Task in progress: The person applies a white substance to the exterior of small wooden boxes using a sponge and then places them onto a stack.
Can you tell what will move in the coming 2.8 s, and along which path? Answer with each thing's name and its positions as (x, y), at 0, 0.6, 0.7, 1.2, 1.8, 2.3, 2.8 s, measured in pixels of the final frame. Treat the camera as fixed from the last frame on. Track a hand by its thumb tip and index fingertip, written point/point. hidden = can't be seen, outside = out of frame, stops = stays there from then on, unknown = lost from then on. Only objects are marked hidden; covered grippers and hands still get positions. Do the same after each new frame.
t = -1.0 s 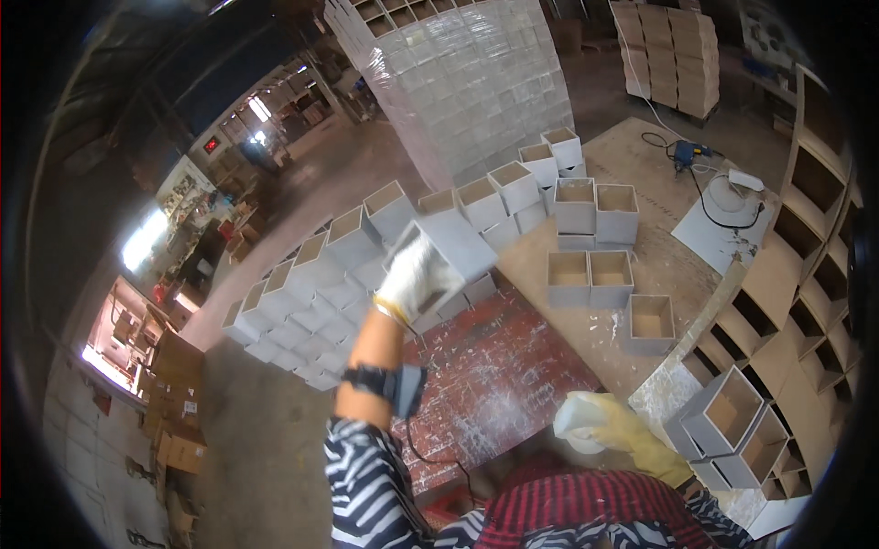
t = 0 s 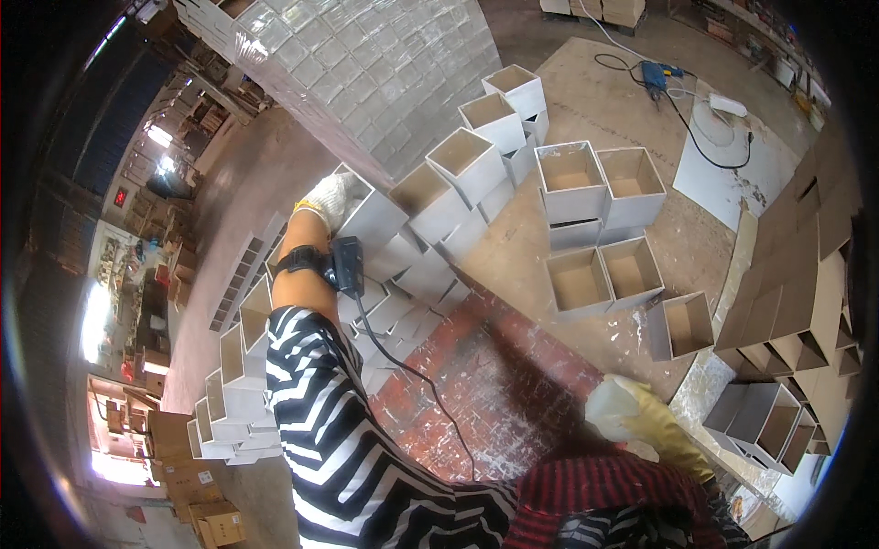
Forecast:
small white-coated wooden box: (361, 213) (365, 212) (363, 210) (359, 222) (499, 283) hidden hidden
pale sponge: (611, 409) (618, 404) (618, 403) (612, 405) (642, 442) (703, 542) hidden
left hand: (358, 186)/(362, 189) (367, 196)/(359, 208) (367, 197)/(357, 206) (341, 206)/(332, 203) (681, 409)/(700, 376) (767, 449)/(789, 412) (745, 547)/(770, 516)
right hand: (613, 420)/(614, 379) (621, 417)/(623, 372) (622, 417)/(624, 372) (615, 416)/(611, 376) (639, 457)/(655, 417) (693, 548)/(720, 526) unknown

